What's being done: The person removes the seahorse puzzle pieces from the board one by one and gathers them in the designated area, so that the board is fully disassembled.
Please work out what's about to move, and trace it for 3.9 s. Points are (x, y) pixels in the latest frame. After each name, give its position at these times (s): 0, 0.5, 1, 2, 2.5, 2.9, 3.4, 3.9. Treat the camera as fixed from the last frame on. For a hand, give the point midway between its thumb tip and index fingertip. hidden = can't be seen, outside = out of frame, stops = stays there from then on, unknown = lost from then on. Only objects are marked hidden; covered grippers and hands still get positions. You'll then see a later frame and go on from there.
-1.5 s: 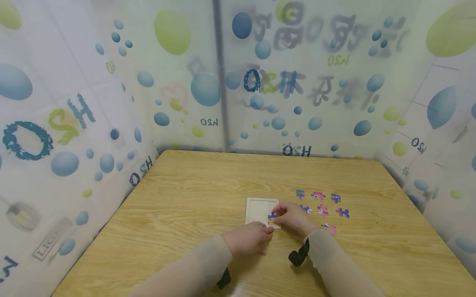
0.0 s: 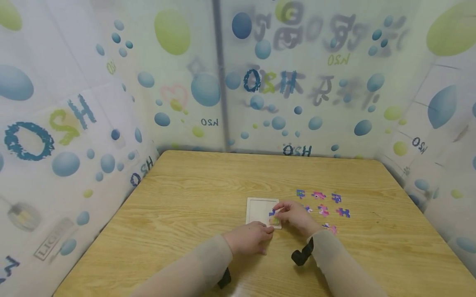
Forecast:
blue and yellow corner puzzle piece: (274, 218) (284, 214) (299, 212) (331, 219) (342, 223) (348, 227) stops
right hand: (270, 213) (280, 209) (295, 208) (328, 215) (339, 219) (345, 223) stops

